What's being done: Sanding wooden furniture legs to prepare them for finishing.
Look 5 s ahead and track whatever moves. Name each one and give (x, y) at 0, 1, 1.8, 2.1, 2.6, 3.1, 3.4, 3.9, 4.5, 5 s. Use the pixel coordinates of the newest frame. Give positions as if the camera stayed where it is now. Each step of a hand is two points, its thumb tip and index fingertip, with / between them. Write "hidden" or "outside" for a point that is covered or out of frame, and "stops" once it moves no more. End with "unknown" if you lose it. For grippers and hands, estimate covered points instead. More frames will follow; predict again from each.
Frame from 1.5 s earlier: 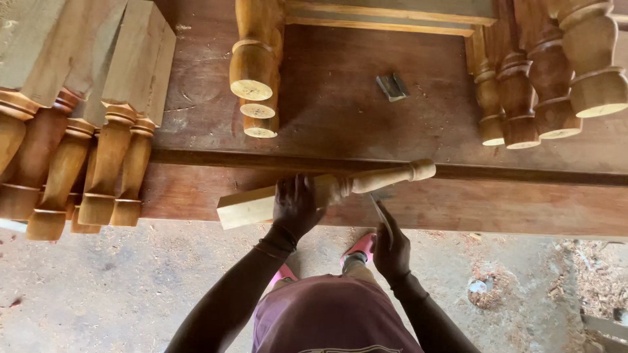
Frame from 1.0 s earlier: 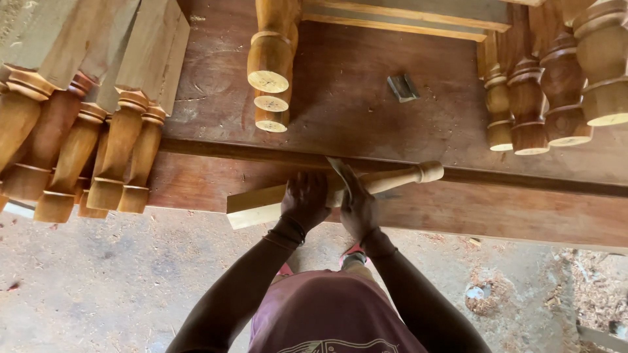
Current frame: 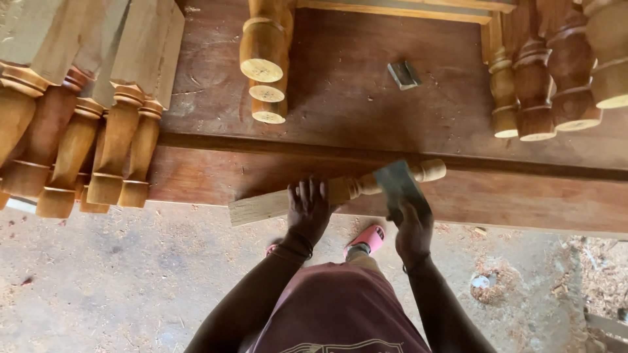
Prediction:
unfinished turned wooden leg: (341, 190) (338, 188) (335, 180) (336, 177) (355, 171) (361, 191) (369, 197) (358, 174) (363, 190) (361, 203)
gray-green sandpaper sheet: (400, 188) (359, 172) (360, 168) (361, 158) (416, 173) (415, 157) (391, 132) (407, 169) (409, 162) (376, 154)
left hand: (338, 205)/(321, 177) (339, 209)/(325, 169) (333, 200)/(319, 165) (334, 196)/(322, 164) (355, 217)/(352, 171) (365, 249)/(353, 207) (376, 253)/(351, 214) (361, 221)/(328, 190) (365, 248)/(355, 222) (368, 261)/(357, 231)
right hand: (407, 201)/(402, 189) (356, 204)/(350, 175) (349, 201)/(351, 166) (348, 190)/(350, 163) (435, 179)/(427, 159) (422, 180)/(437, 156) (405, 164)/(443, 131) (409, 177)/(430, 142) (490, 140)/(402, 122) (419, 167)/(375, 129)

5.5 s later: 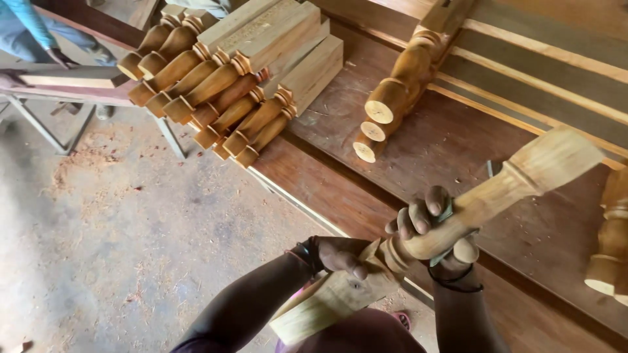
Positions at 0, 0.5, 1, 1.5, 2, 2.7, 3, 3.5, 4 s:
unfinished turned wooden leg: (404, 250) (401, 216) (396, 198) (401, 215) (400, 249) (401, 251) (396, 214) (392, 216) (396, 239)
gray-green sandpaper sheet: (444, 230) (426, 209) (425, 193) (438, 200) (451, 222) (450, 233) (427, 204) (427, 201) (454, 199)
left hand: (361, 277)/(401, 258) (383, 262)/(379, 222) (386, 230)/(365, 195) (385, 258)/(374, 209) (365, 286)/(400, 253) (357, 281)/(410, 254) (383, 242)/(380, 204) (384, 253)/(382, 229) (363, 271)/(395, 258)
right hand: (470, 247)/(436, 211) (429, 193)/(433, 172) (407, 178)/(409, 179) (432, 196)/(430, 177) (478, 268)/(443, 227) (480, 267)/(445, 227) (416, 186)/(418, 178) (424, 200)/(421, 179) (483, 249)/(447, 214)

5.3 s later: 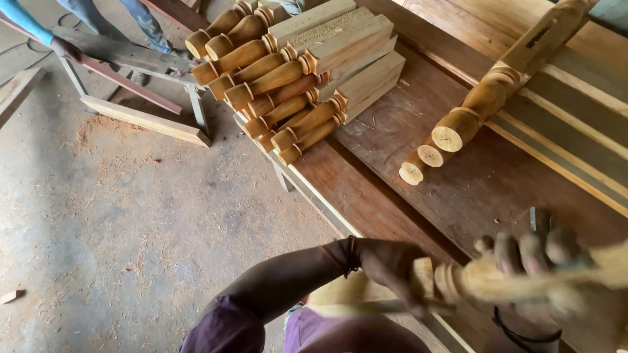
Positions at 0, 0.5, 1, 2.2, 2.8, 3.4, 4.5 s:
unfinished turned wooden leg: (456, 281) (443, 301) (426, 261) (430, 270) (438, 274) (436, 276) (437, 259)
gray-green sandpaper sheet: hidden (541, 284) (487, 259) (505, 267) (512, 268) (500, 271) (501, 254)
left hand: (418, 317)/(452, 289) (390, 302)/(430, 307) (393, 305)/(409, 274) (403, 299)/(401, 259) (413, 311)/(405, 268) (418, 320)/(401, 272) (415, 283)/(413, 244)
right hand: (521, 245)/(549, 235) (554, 336)/(528, 277) (473, 249)/(473, 231) (491, 245)/(505, 244) (542, 289)/(515, 230) (512, 272)/(508, 234) (533, 226)/(535, 227)

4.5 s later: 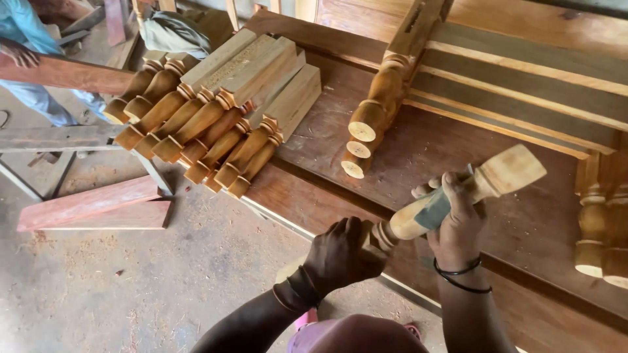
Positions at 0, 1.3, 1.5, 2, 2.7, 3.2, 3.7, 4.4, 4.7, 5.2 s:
unfinished turned wooden leg: (389, 231) (390, 229) (385, 263) (393, 234) (386, 251) (397, 229) (403, 228) (432, 230) (433, 212) (429, 194)
gray-green sandpaper sheet: (436, 209) (410, 222) (429, 253) (409, 229) (433, 239) (445, 218) (441, 216) (465, 231) (459, 205) (424, 200)
left hand: (380, 259)/(368, 225) (379, 247)/(360, 220) (358, 301)/(375, 260) (379, 253)/(360, 224) (361, 287)/(368, 262) (389, 281)/(387, 249) (395, 283)/(400, 246) (415, 271)/(438, 223) (425, 248)/(433, 187) (431, 238)/(422, 183)
right hand: (451, 177)/(455, 176) (419, 196)/(423, 186) (439, 235)/(426, 214) (419, 200)/(425, 190) (450, 216)/(446, 198) (461, 191)/(464, 187) (455, 190)/(462, 172) (486, 220)/(473, 183) (471, 176)/(474, 166) (422, 173)/(434, 165)

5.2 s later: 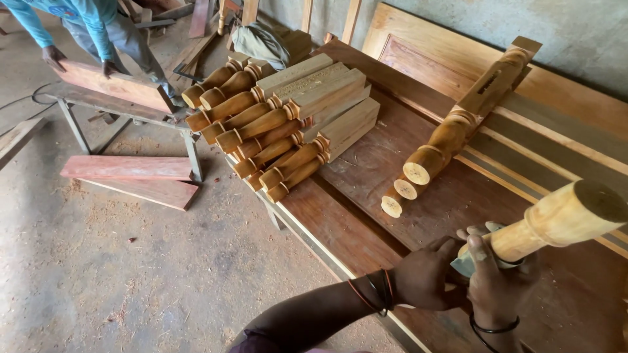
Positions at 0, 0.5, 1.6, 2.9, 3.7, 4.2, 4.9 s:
unfinished turned wooden leg: (476, 258) (470, 264) (467, 255) (475, 277) (471, 271) (468, 281) (450, 315)
gray-green sandpaper sheet: (471, 262) (497, 257) (497, 242) (499, 272) (499, 260) (532, 280) (582, 327)
left hand: (466, 302)/(469, 244) (472, 286)/(468, 236) (477, 283)/(468, 242) (482, 304)/(490, 273) (473, 304)/(489, 284) (462, 316)/(462, 292) (445, 351)/(464, 329)
right hand: (476, 235)/(490, 231) (467, 248)/(488, 239) (470, 219)/(512, 218) (470, 261)/(485, 255) (455, 255)/(466, 235) (501, 283)/(515, 248) (562, 348)/(560, 315)

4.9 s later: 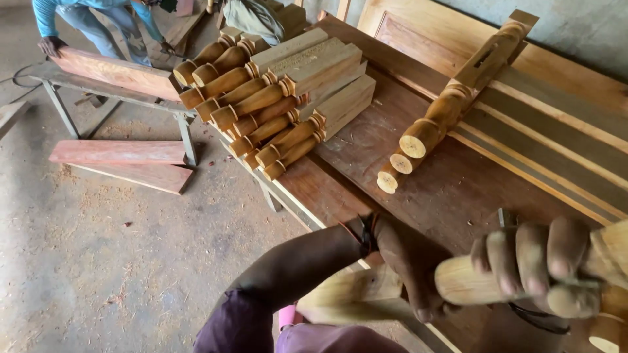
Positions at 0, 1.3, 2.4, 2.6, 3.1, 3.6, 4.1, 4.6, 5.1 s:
unfinished turned wooden leg: (449, 279) (464, 287) (435, 224) (442, 217) (440, 207) (368, 222) (333, 224) (319, 252) (300, 263)
gray-green sandpaper sheet: (579, 281) (556, 289) (528, 256) (513, 307) (496, 351) hidden hidden hidden hidden
left hand: (443, 314)/(461, 294) (434, 324)/(442, 309) (434, 251)/(453, 236) (454, 235)/(458, 226) (455, 209)/(454, 193) (351, 186)/(346, 179) (368, 253)/(359, 236) (222, 224)/(244, 207) (201, 257)/(205, 233)
right hand: (558, 303)/(558, 271) (547, 317)/(547, 273) (557, 256)/(540, 231) (531, 299)/(519, 283) outside/(505, 305) (413, 285)/(429, 226) (426, 287)/(418, 276) (399, 297)/(384, 250) (370, 290)/(358, 245)

